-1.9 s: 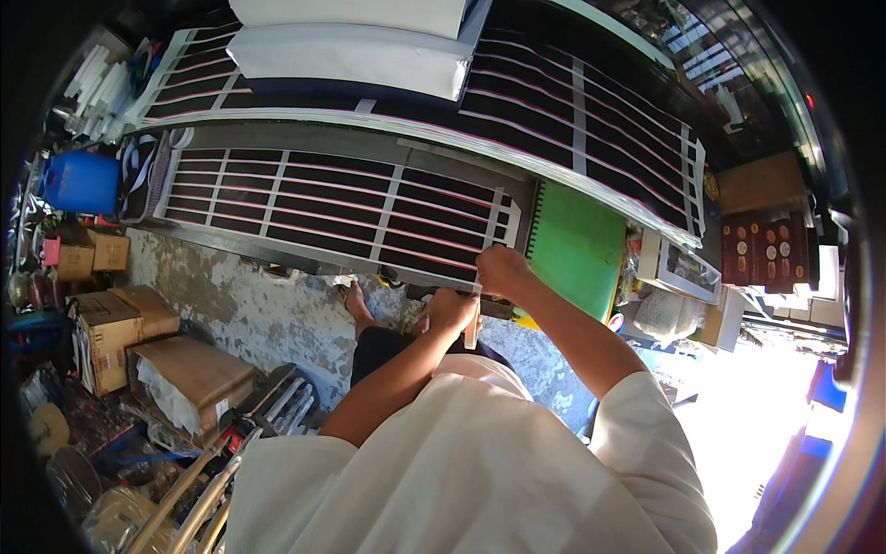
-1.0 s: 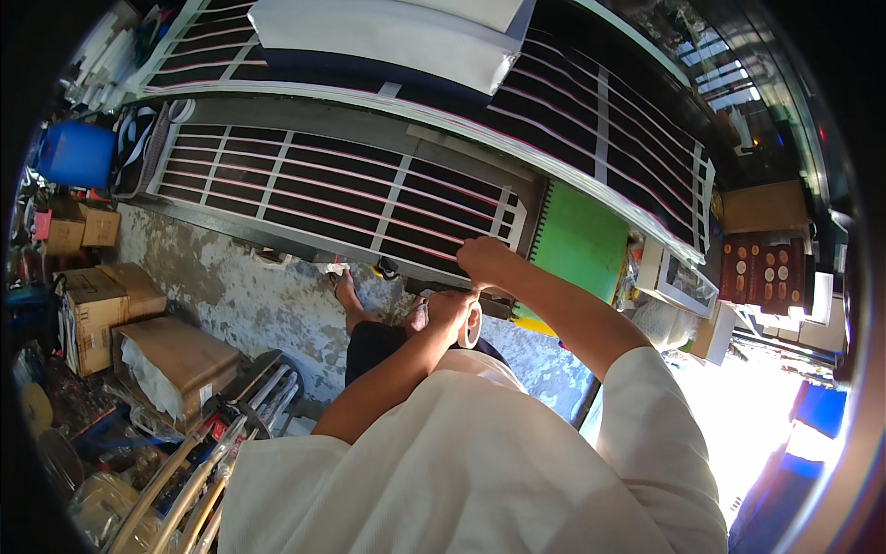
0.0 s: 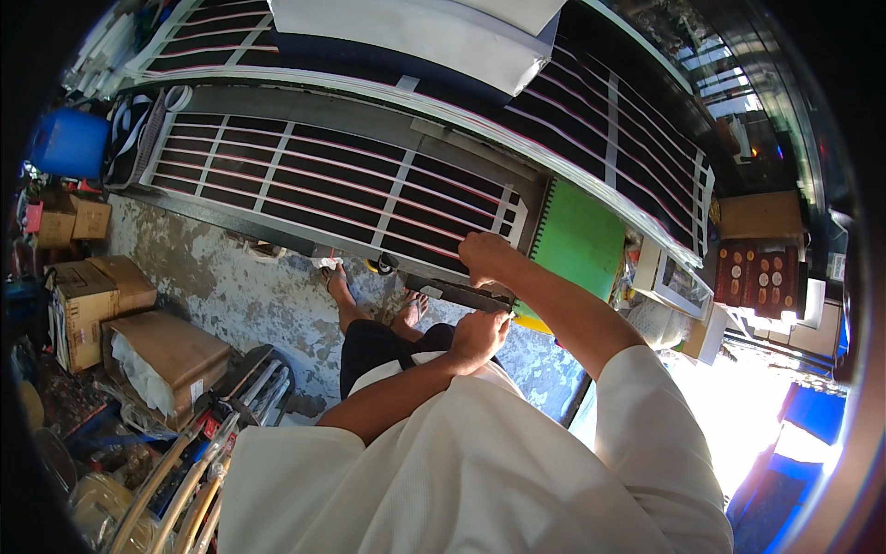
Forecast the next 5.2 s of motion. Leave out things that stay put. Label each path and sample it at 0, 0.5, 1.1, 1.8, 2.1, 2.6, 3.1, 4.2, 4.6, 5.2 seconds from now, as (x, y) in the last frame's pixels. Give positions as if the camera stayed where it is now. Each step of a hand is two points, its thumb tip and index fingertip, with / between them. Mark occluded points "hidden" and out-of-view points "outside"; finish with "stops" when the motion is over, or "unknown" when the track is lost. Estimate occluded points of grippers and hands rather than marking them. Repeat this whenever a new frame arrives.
roll of white masking tape: (501, 327) (436, 311) (407, 297) (215, 236) (157, 172) (93, 83) (121, 64) hidden hidden hidden
left hand: (506, 324)/(501, 321) (432, 337)/(415, 277) (396, 339)/(375, 258) (216, 268)/(220, 233) (160, 202)/(161, 178) (98, 112)/(99, 84) (145, 133)/(133, 115) (410, 300)/(409, 260) (426, 304)/(420, 265) (434, 304)/(424, 263)
right hand: (482, 280)/(474, 267) (469, 311)/(473, 285) (405, 305)/(414, 248) (170, 311)/(144, 305) unknown

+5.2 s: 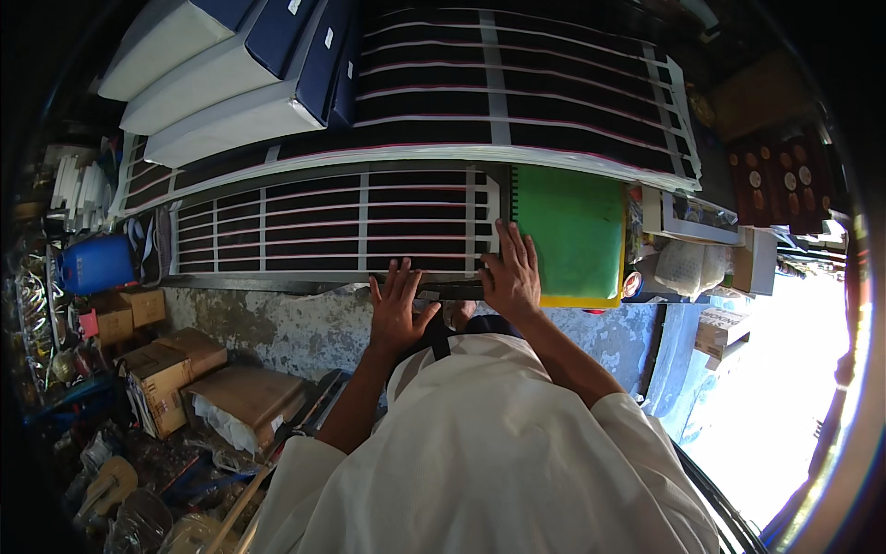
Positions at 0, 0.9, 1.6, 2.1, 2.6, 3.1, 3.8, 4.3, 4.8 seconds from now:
left hand: (438, 306)/(418, 269) (406, 280)/(396, 263) (420, 271)/(415, 259) (441, 270)/(437, 257) (454, 269)/(450, 256) stops

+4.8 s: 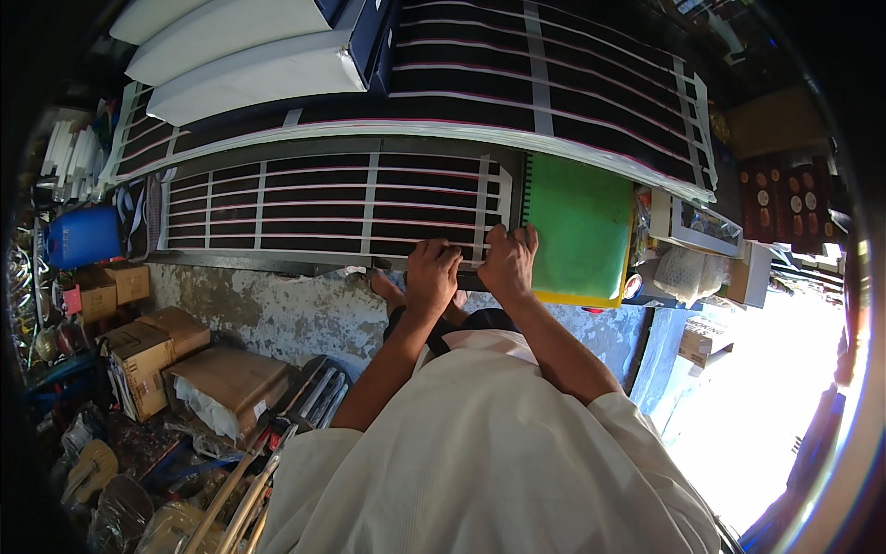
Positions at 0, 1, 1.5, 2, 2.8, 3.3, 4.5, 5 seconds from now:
left hand: (458, 259)/(459, 251) (461, 261)/(460, 247) (460, 261)/(461, 248) (458, 259)/(461, 247) (459, 259)/(457, 244) (376, 259)/(371, 249) (417, 258)/(399, 250) (423, 258)/(410, 249)

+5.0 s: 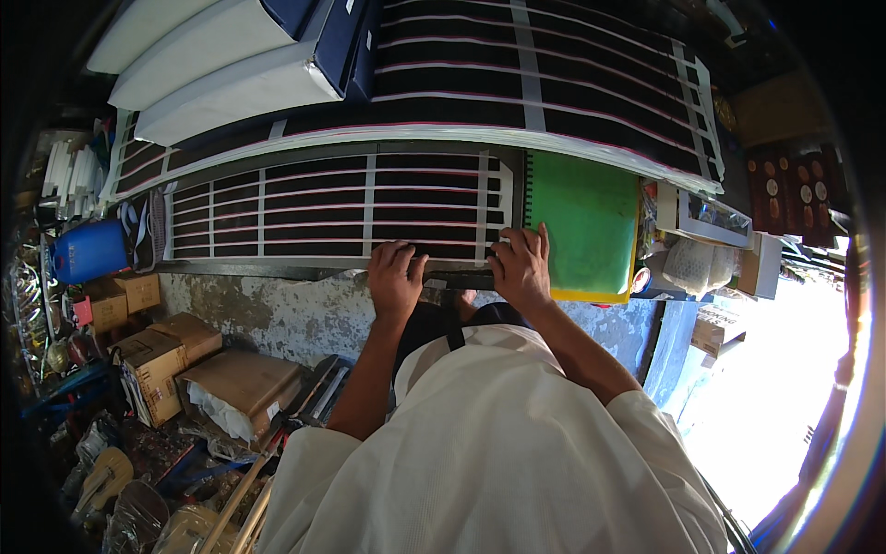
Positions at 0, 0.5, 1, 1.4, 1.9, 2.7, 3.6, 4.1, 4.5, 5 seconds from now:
left hand: (426, 258)/(413, 250) (446, 258)/(440, 251) (469, 261)/(467, 256) (467, 259)/(469, 251) (472, 260)/(473, 253) (473, 258)/(476, 248) (471, 258)/(472, 249) (395, 239)/(386, 223) (358, 245)/(349, 226) (369, 250)/(365, 229)
right hand: (494, 260)/(496, 250) (493, 259)/(495, 249) (493, 260)/(494, 248) (494, 261)/(495, 250) (497, 260)/(497, 251) (496, 262)/(495, 251) (496, 264)/(495, 250) (502, 252)/(503, 239) (498, 241)/(499, 232) (496, 240)/(495, 227)

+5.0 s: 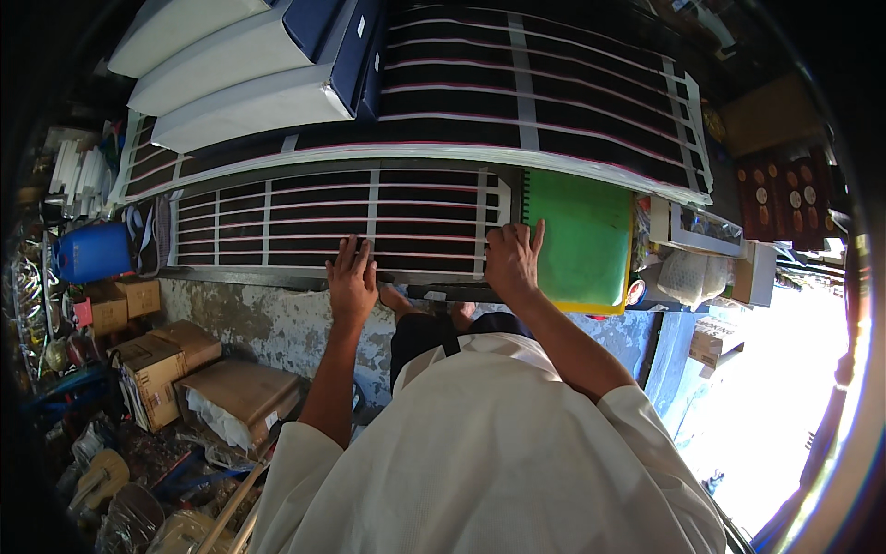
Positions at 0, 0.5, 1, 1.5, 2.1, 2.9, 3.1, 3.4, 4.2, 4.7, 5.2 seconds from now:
left hand: (371, 262)/(367, 242) (372, 263)/(367, 243) (373, 263)/(367, 243) (358, 262)/(355, 241) (389, 274)/(381, 249) (440, 280)/(428, 251) (457, 283)/(448, 253) (477, 283)/(468, 256) (460, 260)/(465, 247) (466, 256)/(468, 249) (470, 255)/(473, 244)
right hand: (494, 254)/(494, 241) (496, 255)/(493, 234) (497, 257)/(501, 224) (482, 255)/(476, 241) (497, 266)/(492, 257) (501, 264)/(494, 251) (499, 267)/(490, 258) (498, 267)/(491, 260) (497, 269)/(493, 261) stops

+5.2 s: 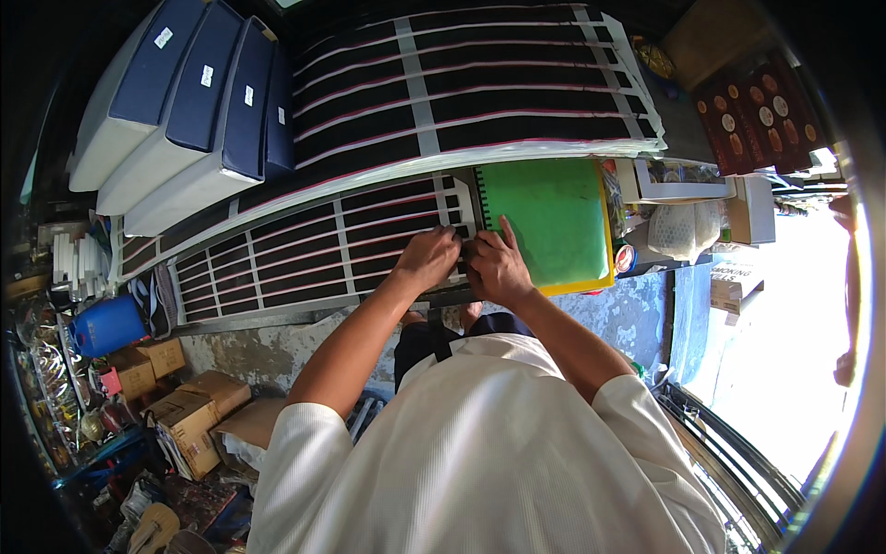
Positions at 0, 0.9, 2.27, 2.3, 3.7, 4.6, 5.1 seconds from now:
left hand: (448, 259)/(448, 248) (450, 258)/(451, 247) (348, 273)/(338, 255) (348, 272)/(338, 254) (388, 271)/(370, 250) (441, 255)/(441, 237) (437, 243)/(438, 231)
right hand: (473, 272)/(472, 264) (473, 271)/(469, 259) (477, 237)/(469, 228) (475, 236)/(467, 228) (480, 249)/(468, 235) stops

